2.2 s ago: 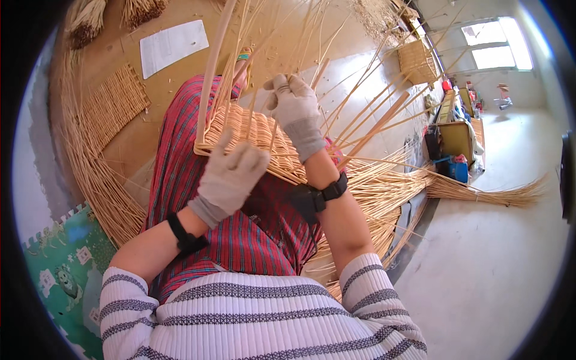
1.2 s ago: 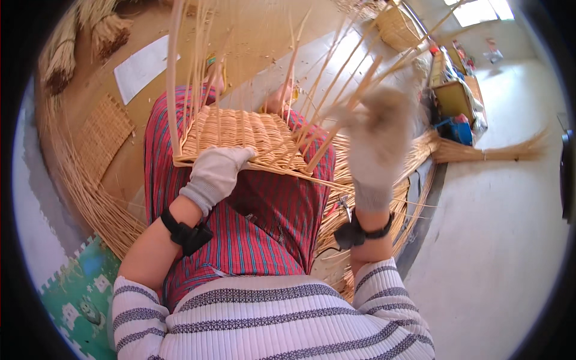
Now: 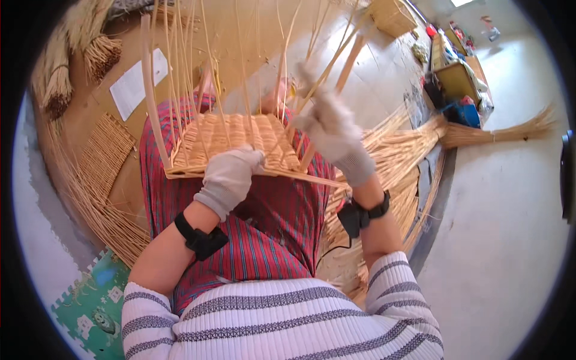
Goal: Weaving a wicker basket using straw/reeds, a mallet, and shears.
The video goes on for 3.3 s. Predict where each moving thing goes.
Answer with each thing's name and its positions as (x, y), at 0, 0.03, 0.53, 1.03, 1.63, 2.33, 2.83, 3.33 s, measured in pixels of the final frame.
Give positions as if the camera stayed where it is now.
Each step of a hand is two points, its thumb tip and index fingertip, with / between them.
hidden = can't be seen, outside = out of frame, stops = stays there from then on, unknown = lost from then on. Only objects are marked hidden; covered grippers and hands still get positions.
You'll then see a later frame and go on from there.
unfinished wicker basket with upright stakes: (234, 142) (236, 139) (232, 140) (244, 142) (249, 142) (224, 135) (224, 136) (226, 124)
left hand: (250, 168)/(257, 161) (251, 168)/(258, 161) (265, 170)/(278, 154) (274, 174)/(284, 161) (270, 167)/(278, 141) (249, 144)/(265, 125) (288, 130)/(280, 131) (280, 148)/(280, 132)
right hand: (314, 115)/(324, 85) (326, 104)/(345, 71) (261, 84)/(265, 89) (269, 70)/(266, 72) (292, 84)/(312, 44) (281, 147)/(298, 135) (295, 150)/(299, 145) (287, 124)/(298, 71)

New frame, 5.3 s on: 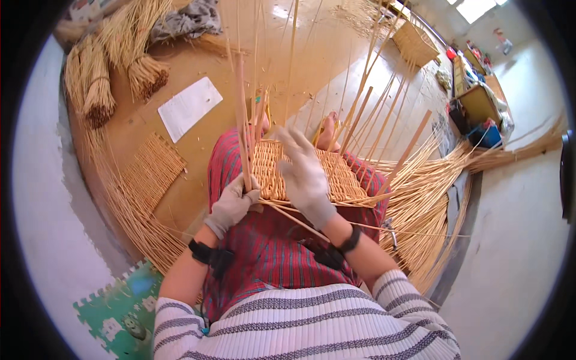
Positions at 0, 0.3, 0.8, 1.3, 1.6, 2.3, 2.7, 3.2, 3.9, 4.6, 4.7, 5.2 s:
unfinished wicker basket with upright stakes: (304, 175) (302, 172) (303, 172) (300, 174) (297, 171) (295, 171) (297, 173) (295, 171) (298, 170) (293, 170) (284, 172) (273, 172)
left hand: (260, 192)/(256, 187) (258, 188)/(255, 184) (269, 191)/(259, 186) (270, 187)/(252, 185) (270, 186)/(252, 183) (265, 183)/(247, 180) (267, 185)/(247, 181) (252, 192)/(241, 179) (273, 201)/(282, 186) (272, 190)/(280, 179) (271, 190)/(278, 178) (286, 197)/(292, 177)
right hand: (286, 161)/(291, 131) (303, 201)/(306, 177) (281, 213)/(276, 183) (321, 227)/(322, 222) (326, 181)/(338, 176) (312, 207)/(316, 185) (289, 208)/(288, 172) (293, 201)/(291, 174) (342, 201)/(342, 190) (314, 124)/(324, 85) (299, 131)/(315, 85) (265, 125)/(269, 134)

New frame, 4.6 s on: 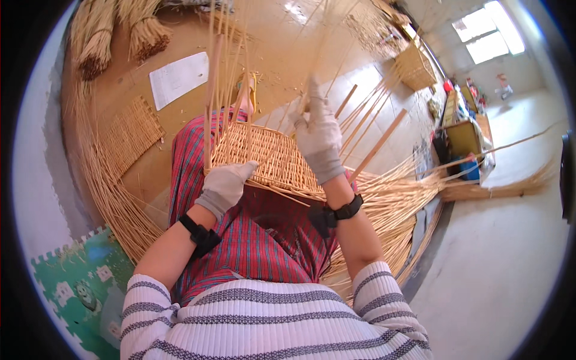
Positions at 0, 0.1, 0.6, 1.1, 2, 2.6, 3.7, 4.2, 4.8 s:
unfinished wicker basket with upright stakes: (268, 158) (259, 158) (249, 155) (263, 157) (269, 158) (266, 158) (278, 160) stops
left hand: (243, 175)/(253, 165) (243, 174)/(251, 163) (256, 183)/(266, 164) (261, 188)/(276, 174) (271, 179)/(275, 176) (286, 191)/(299, 176) (286, 188)/(295, 184) (292, 203)/(307, 188) (303, 196)/(314, 189)
right hand: (299, 114)/(318, 78) (283, 118)/(309, 75) (250, 106)/(252, 117) (345, 204)/(344, 202) (318, 154)/(328, 161) (287, 148)/(287, 118) (375, 184)/(393, 161) (307, 135)/(305, 122) (336, 212)/(324, 212)

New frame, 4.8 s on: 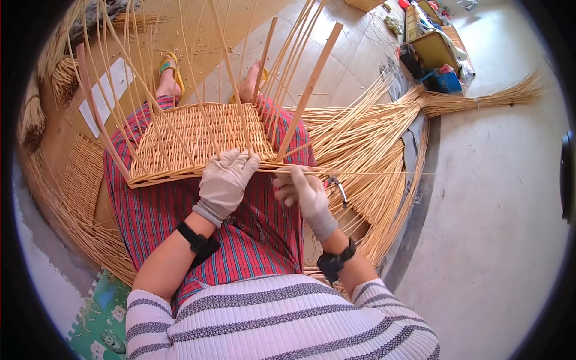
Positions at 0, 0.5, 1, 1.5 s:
unfinished wicker basket with upright stakes: (203, 141) (198, 143) (180, 140) (183, 145)
left hand: (245, 167)/(255, 154) (241, 151)/(240, 123) (225, 143)/(227, 130) (268, 112)/(257, 120)
right hand: (286, 175)/(275, 177) (255, 85)/(272, 28) (246, 134)/(264, 108) (262, 145)/(267, 128)

